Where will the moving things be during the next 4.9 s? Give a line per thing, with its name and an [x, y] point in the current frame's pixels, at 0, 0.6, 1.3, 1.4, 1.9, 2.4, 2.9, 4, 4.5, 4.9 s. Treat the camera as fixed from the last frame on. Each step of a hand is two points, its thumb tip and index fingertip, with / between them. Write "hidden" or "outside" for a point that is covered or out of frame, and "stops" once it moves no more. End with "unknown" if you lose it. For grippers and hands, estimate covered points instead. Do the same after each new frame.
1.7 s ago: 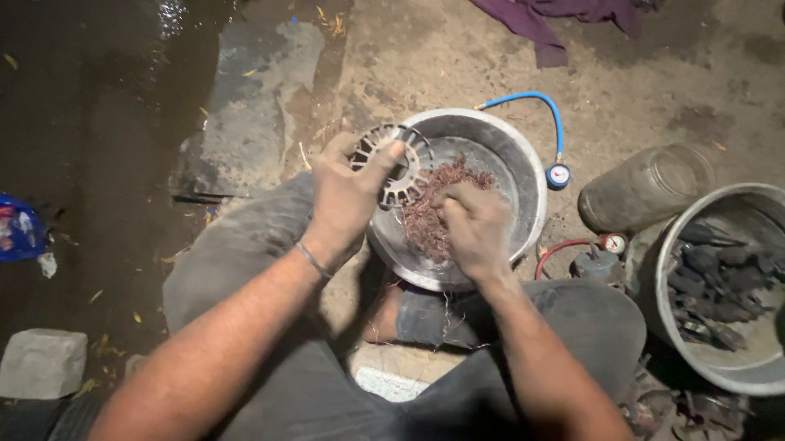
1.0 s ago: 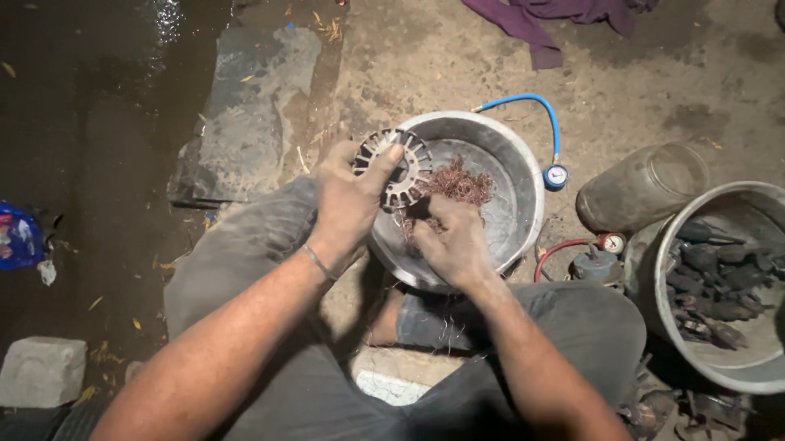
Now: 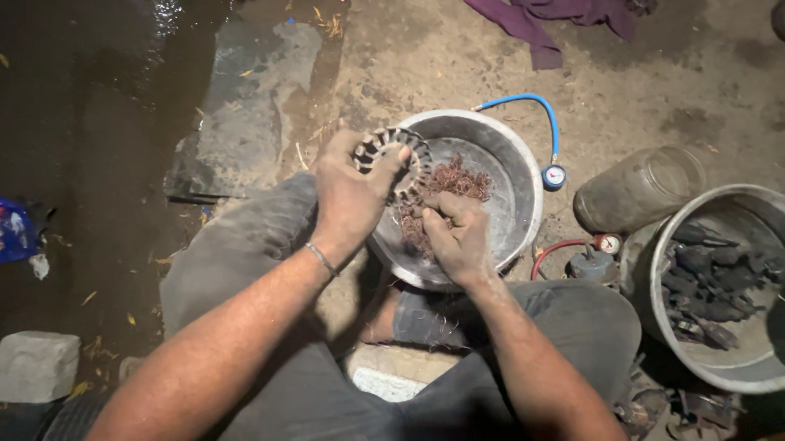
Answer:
round slotted metal stator core: [392, 165] [384, 157] [396, 163] [393, 160] [396, 161] [394, 157] [388, 159] [394, 167] [584, 61] hidden
left hand: [400, 148]/[373, 155] [393, 141]/[367, 143] [405, 151]/[376, 150] [400, 138]/[377, 147] [401, 143]/[384, 150] [401, 142]/[376, 146] [400, 143]/[372, 146] [398, 149]/[388, 156] [408, 182]/[383, 154] [433, 274]/[398, 242]
right hand: [429, 214]/[425, 215] [432, 217]/[417, 217] [439, 213]/[427, 217] [431, 216]/[423, 223] [433, 208]/[433, 193] [451, 213]/[435, 212] [440, 214]/[429, 210] [449, 194]/[447, 161] [591, 141]/[592, 127] [585, 144]/[579, 131]

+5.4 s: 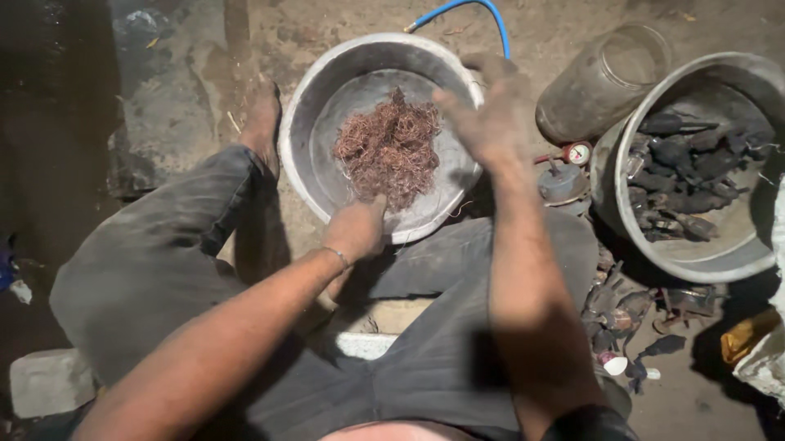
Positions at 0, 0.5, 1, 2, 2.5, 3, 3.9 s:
tangled bunch of copper wire: [389, 151] [387, 151] [400, 183] [383, 139] [380, 142] [427, 158] [385, 147]
left hand: [377, 229]/[377, 209] [358, 171]/[353, 156] [432, 230]/[412, 107] [383, 101]/[392, 93] [360, 198]/[354, 82] [434, 207]/[436, 133] [358, 165]/[357, 139]
right hand: [439, 97]/[468, 62] [347, 219]/[361, 172] [391, 150]/[378, 155] [349, 212]/[389, 115] [393, 174]/[397, 153] [436, 138]/[442, 121] [406, 167]/[401, 139]

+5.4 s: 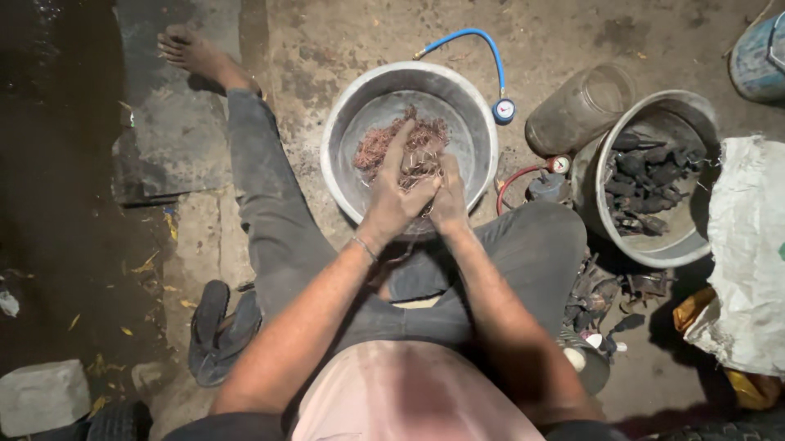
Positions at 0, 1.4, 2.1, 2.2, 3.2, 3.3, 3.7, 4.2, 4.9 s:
tangled bunch of copper wire: [415, 159] [428, 182] [424, 177] [426, 176] [453, 171] [459, 163] [404, 165] [402, 164] [408, 165]
left hand: [433, 183]/[410, 125] [448, 183]/[443, 185] [457, 190]/[456, 151] [448, 188]/[446, 149] [416, 178]/[409, 150] [407, 180]/[412, 167] [401, 149]/[406, 125] [380, 155]/[378, 143] [349, 186]/[364, 195]
right hand: [434, 176]/[428, 150] [489, 156]/[445, 143] [447, 174]/[440, 162] [446, 168]/[437, 163] [529, 148]/[488, 168] [546, 141]/[501, 151] [410, 200]/[410, 185] [445, 199]/[400, 183] [375, 197]/[376, 177]

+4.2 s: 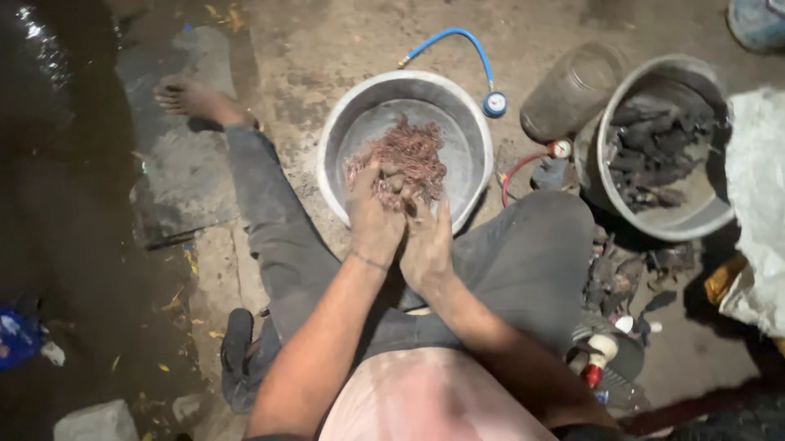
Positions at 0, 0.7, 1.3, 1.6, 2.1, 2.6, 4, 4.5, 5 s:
tangled bunch of copper wire: [399, 172] [402, 172] [422, 153] stops
left hand: [375, 167]/[372, 155] [349, 201]/[367, 208] [383, 150]/[356, 123] [322, 194]/[309, 203] [305, 165]/[333, 159] [311, 193]/[292, 167] [303, 230]/[295, 217] [303, 221]/[297, 209] [302, 231]/[295, 217]
right hand: [447, 200]/[400, 190] [375, 208]/[375, 188] [497, 158]/[482, 152] [491, 160]/[488, 156] [365, 220]/[397, 148] [390, 170]/[408, 139] [488, 256]/[491, 265] [502, 271]/[529, 276] [481, 253]/[483, 255]

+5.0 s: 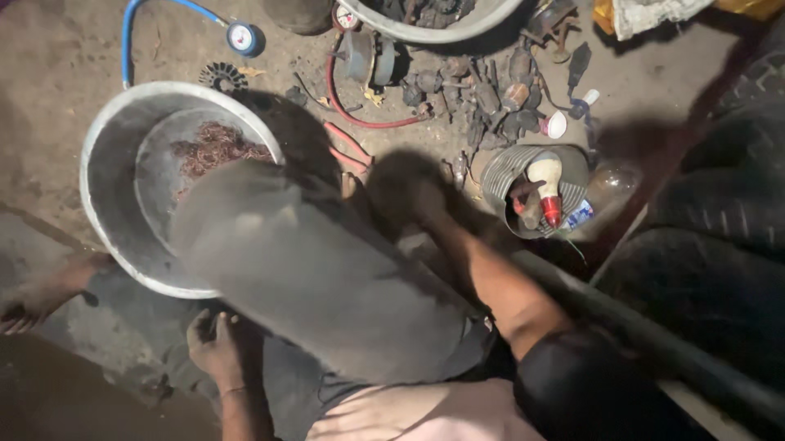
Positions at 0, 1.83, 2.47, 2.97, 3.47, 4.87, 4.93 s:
large metal tub of dark scrap parts: [429, 12] [429, 12] [429, 12] [429, 12] outside outside outside

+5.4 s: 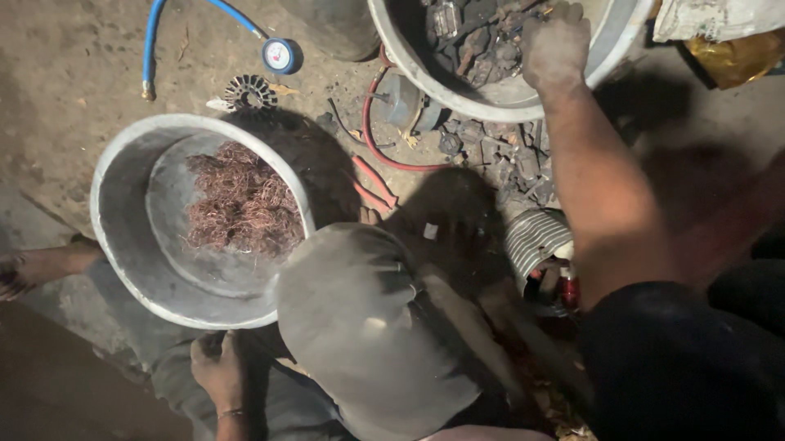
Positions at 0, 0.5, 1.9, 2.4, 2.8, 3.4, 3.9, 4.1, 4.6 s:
small motor part with colored wires: hidden hidden hidden hidden hidden [507, 133] [273, 142] [281, 176] [293, 158]
left hand: [230, 329]/[221, 329] [227, 328]/[216, 328] [223, 330]/[215, 327] [225, 333]/[220, 330] [227, 332]/[221, 328] [232, 296]/[225, 296] [261, 167]/[277, 129] [262, 199]/[279, 157] [279, 179]/[288, 139]
right hand: [531, 36]/[530, 25] [541, 6]/outside unknown

